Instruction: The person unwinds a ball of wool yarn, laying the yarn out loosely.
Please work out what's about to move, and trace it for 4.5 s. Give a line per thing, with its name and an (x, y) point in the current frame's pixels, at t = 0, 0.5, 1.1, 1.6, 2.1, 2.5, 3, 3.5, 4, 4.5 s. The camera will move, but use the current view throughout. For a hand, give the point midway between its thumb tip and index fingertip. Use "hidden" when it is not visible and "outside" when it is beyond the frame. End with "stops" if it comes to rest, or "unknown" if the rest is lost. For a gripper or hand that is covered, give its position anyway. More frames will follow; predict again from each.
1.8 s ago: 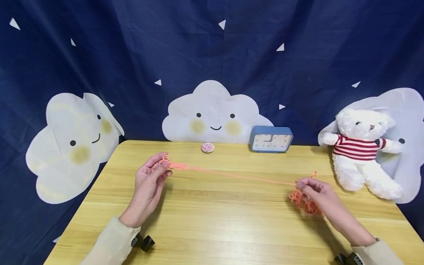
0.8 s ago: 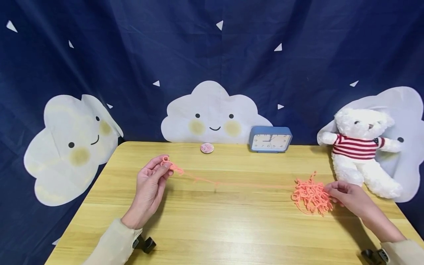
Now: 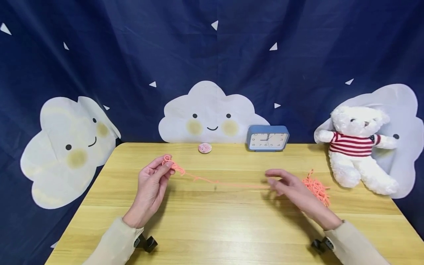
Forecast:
orange wool yarn: (239, 185) (223, 185) (225, 179) (234, 176) (237, 176) (239, 178) (239, 179) (240, 177) (240, 177) (238, 185)
left hand: (169, 159) (171, 161) (167, 160) (165, 163) (164, 164) (162, 163) (158, 162) (154, 161) (154, 161) (162, 160)
right hand: (268, 177) (232, 189) (261, 191) (292, 188) (308, 188) (312, 192) (319, 194) (325, 191) (327, 190) (316, 182)

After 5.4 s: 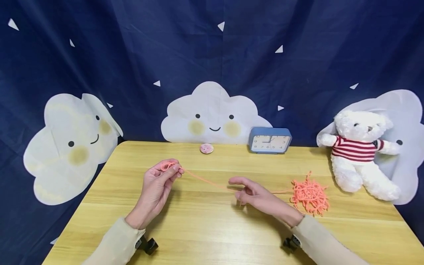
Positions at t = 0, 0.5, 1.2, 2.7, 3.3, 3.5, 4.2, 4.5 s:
orange wool yarn: (225, 188) (223, 184) (229, 176) (245, 175) (251, 180) (251, 184) (238, 188) (227, 186)
left hand: (176, 164) (176, 165) (172, 164) (173, 167) (183, 174) (183, 174) (187, 175) (188, 175)
right hand: (233, 190) (237, 196) (270, 188) (321, 184) (323, 188) (321, 188) (261, 182) (239, 186)

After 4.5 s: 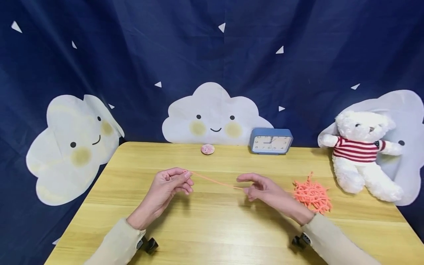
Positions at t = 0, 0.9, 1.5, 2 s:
orange wool yarn: (229, 186) (240, 178) (258, 183) (279, 185)
left hand: (189, 176) (197, 188) (213, 191) (230, 188)
right hand: (240, 187) (261, 179) (296, 183) (321, 186)

